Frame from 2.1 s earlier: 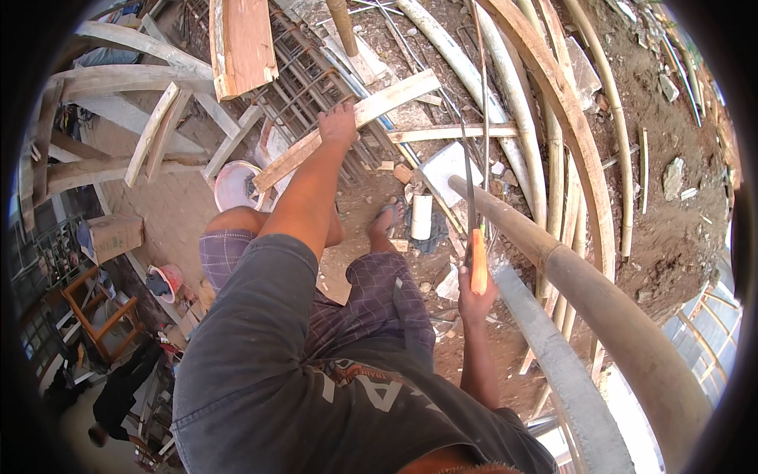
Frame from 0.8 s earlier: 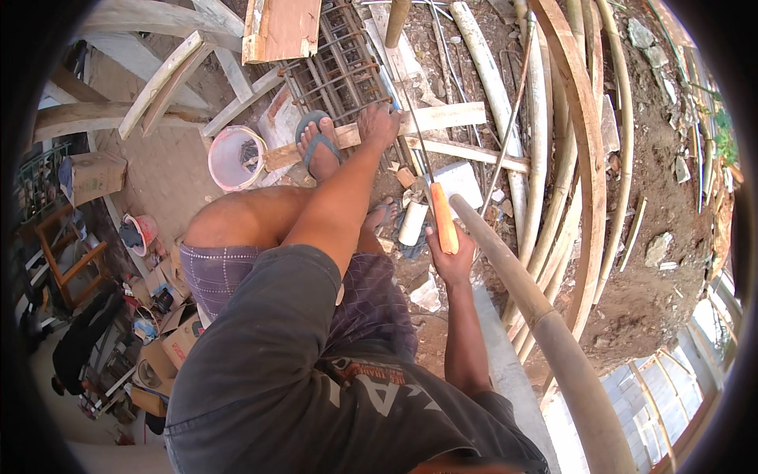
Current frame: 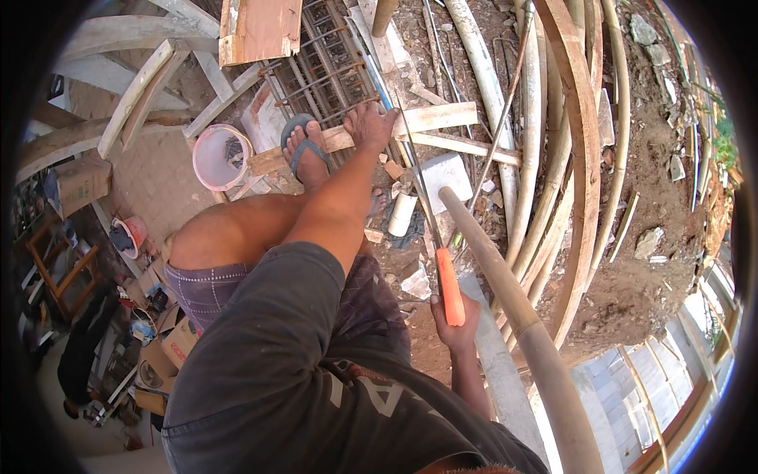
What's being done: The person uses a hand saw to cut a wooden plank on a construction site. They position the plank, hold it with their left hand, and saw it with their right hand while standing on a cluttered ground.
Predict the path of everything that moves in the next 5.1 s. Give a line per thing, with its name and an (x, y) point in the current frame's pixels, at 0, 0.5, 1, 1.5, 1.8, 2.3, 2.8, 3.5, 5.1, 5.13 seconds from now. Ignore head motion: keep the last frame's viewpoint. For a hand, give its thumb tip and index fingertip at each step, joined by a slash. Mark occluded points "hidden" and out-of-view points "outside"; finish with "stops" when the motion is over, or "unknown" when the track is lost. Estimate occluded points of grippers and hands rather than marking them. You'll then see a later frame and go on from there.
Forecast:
hand saw with orange handle: (435, 235) (443, 257) (435, 239) (431, 209) (409, 128) (416, 155) (425, 197) (400, 99) (403, 107) (402, 105)
left hand: (397, 114)/(383, 118) (384, 125)/(370, 115) (379, 130)/(372, 119) (379, 132)/(371, 120) (377, 133)/(370, 120) (375, 133)/(369, 121) (375, 133)/(368, 121) (371, 133)/(366, 121) stops
right hand: (431, 293)/(438, 292) (438, 320)/(443, 317) (432, 304)/(435, 297) (429, 266)/(435, 255) (405, 169)/(413, 179) (413, 202)/(418, 207) (419, 252)/(424, 252) (394, 136)/(404, 144) (400, 138)/(410, 146) (399, 147)/(409, 155)

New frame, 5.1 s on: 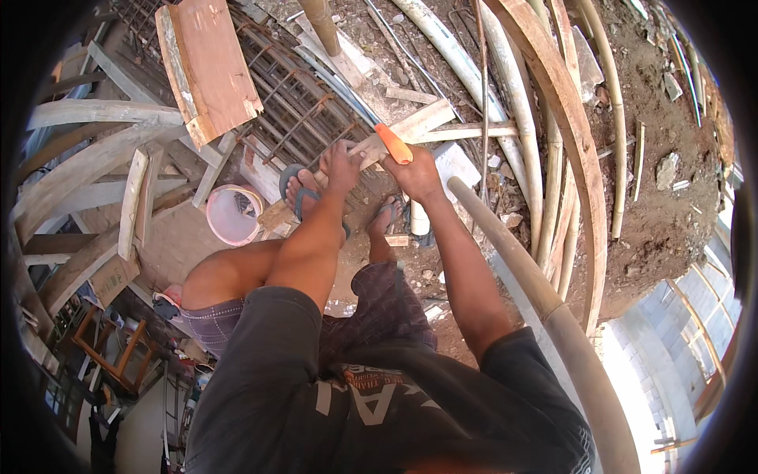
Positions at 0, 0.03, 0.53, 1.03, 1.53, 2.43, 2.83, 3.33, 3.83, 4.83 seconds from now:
hand saw with orange handle: (378, 126) (376, 125) (385, 133) (392, 152) (423, 197) (434, 225) (381, 132) (380, 128) (384, 136) (431, 233)
right hand: (384, 158)/(398, 160) (387, 168)/(400, 169) (398, 183)/(408, 187) (408, 211)/(415, 208) (432, 249)/(437, 246) (440, 278)/(444, 266) (390, 176)/(403, 177) (385, 170)/(396, 169) (394, 183)/(406, 185) (440, 285)/(442, 272)

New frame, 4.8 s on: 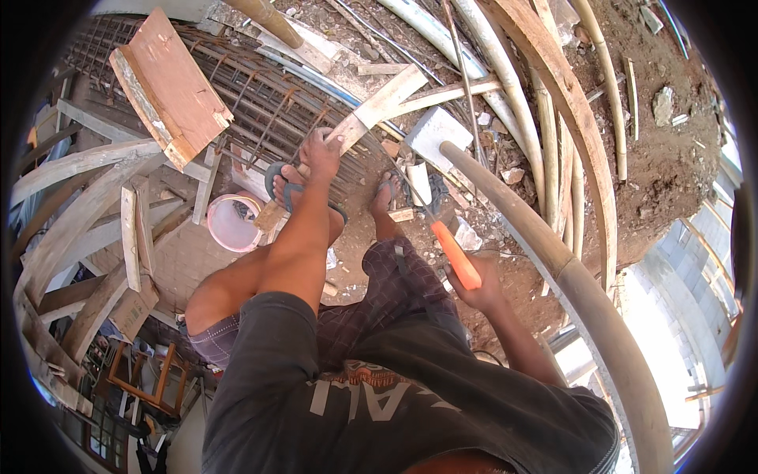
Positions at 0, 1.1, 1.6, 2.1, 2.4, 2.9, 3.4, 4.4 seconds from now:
hand saw with orange handle: (424, 209) (432, 218) (445, 239) (405, 148) (457, 199) (452, 199) (474, 189) (436, 191)
wooden plank: (336, 140) (334, 140) (331, 141) (312, 160) (308, 166) (292, 146) (327, 133) (342, 117)
left hand: (340, 138)/(329, 131) (337, 138)/(325, 130) (335, 137)/(324, 131) (333, 133)/(323, 128) (335, 153)/(315, 134) (309, 151)/(281, 126) (363, 135)/(337, 100) (338, 134)/(325, 109)
right hand: (442, 261)/(443, 247) (447, 270)/(447, 255) (462, 291)/(462, 275) (420, 197)/(424, 189) (469, 247)/(475, 243) (464, 245)/(469, 243) (482, 235)/(484, 232) (449, 247)/(456, 242)

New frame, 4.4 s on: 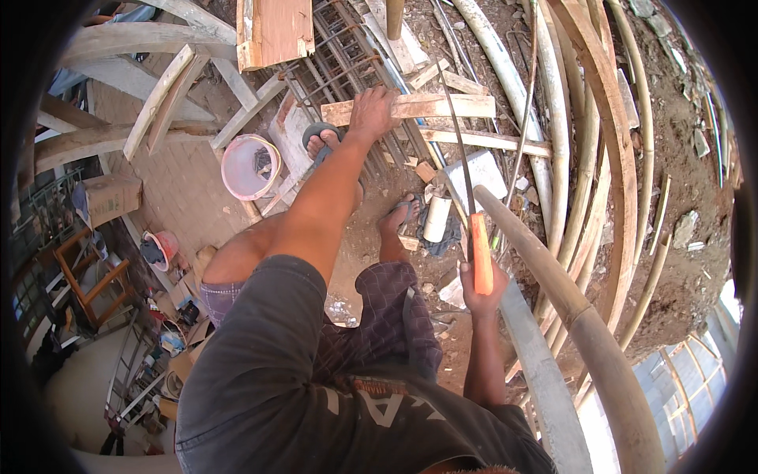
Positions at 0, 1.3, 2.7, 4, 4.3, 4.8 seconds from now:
hand saw with orange handle: (471, 201) (475, 193) (479, 204) (470, 210) (455, 147) (448, 113)
wooden plank: (407, 107) (414, 92) (433, 113) (435, 120) (431, 123) (429, 122)
left hand: (396, 120)/(397, 92) (401, 111)/(394, 88) (404, 126)/(403, 102) (429, 109)/(412, 102) (420, 111)/(411, 105) (414, 115)/(410, 112)
right hand: (461, 264)/(470, 263) (471, 255)/(479, 244) (470, 267)/(478, 261) (466, 265)/(471, 270) (452, 204)/(457, 210) (449, 167)/(455, 177)

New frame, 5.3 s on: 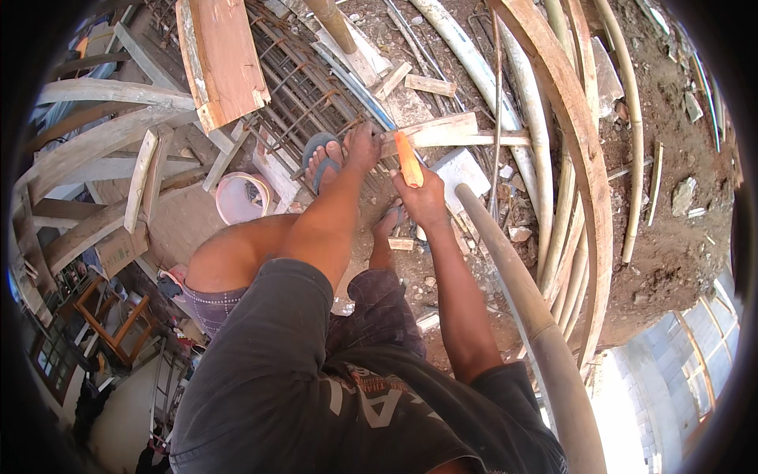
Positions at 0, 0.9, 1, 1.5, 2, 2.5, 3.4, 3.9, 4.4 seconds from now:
hand saw with orange handle: (398, 134) (429, 219) (403, 145) (411, 160) (426, 204) (430, 238) (429, 230) (412, 174) (398, 131)
right hand: (401, 186)/(410, 192) (428, 269)/(434, 262) (405, 198)/(415, 205) (415, 217)/(424, 226) (426, 258)/(431, 257) (428, 292)/(434, 282) (427, 283)/(434, 277) (412, 229)/(420, 227) (401, 182)/(413, 188)

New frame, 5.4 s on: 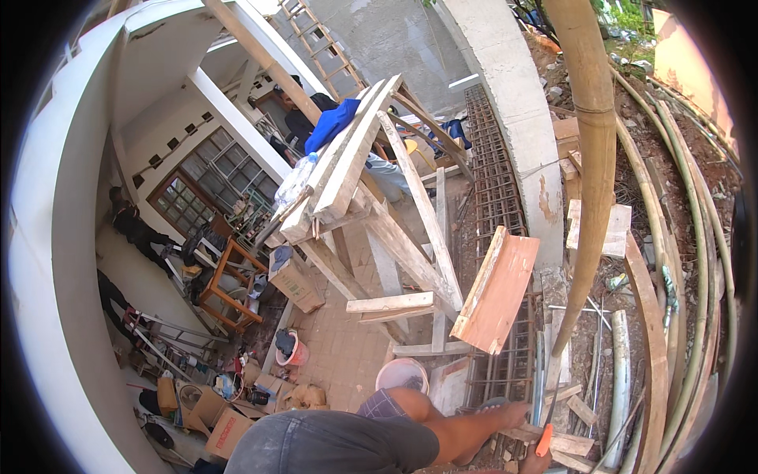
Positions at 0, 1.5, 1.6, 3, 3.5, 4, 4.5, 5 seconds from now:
hand saw with orange handle: (550, 421) outside outside (536, 450) (544, 433) (547, 422) (545, 431) (541, 438)
left hand: (520, 420)/(528, 410) (507, 435)/(512, 423) (506, 435)/(511, 424) (508, 433)/(513, 421) stops
right hand: (531, 443)/(543, 442) outside outside outside/(534, 463) (521, 457)/(543, 445) (528, 444)/(546, 435) (523, 457)/(542, 447) (516, 465)/(539, 453)

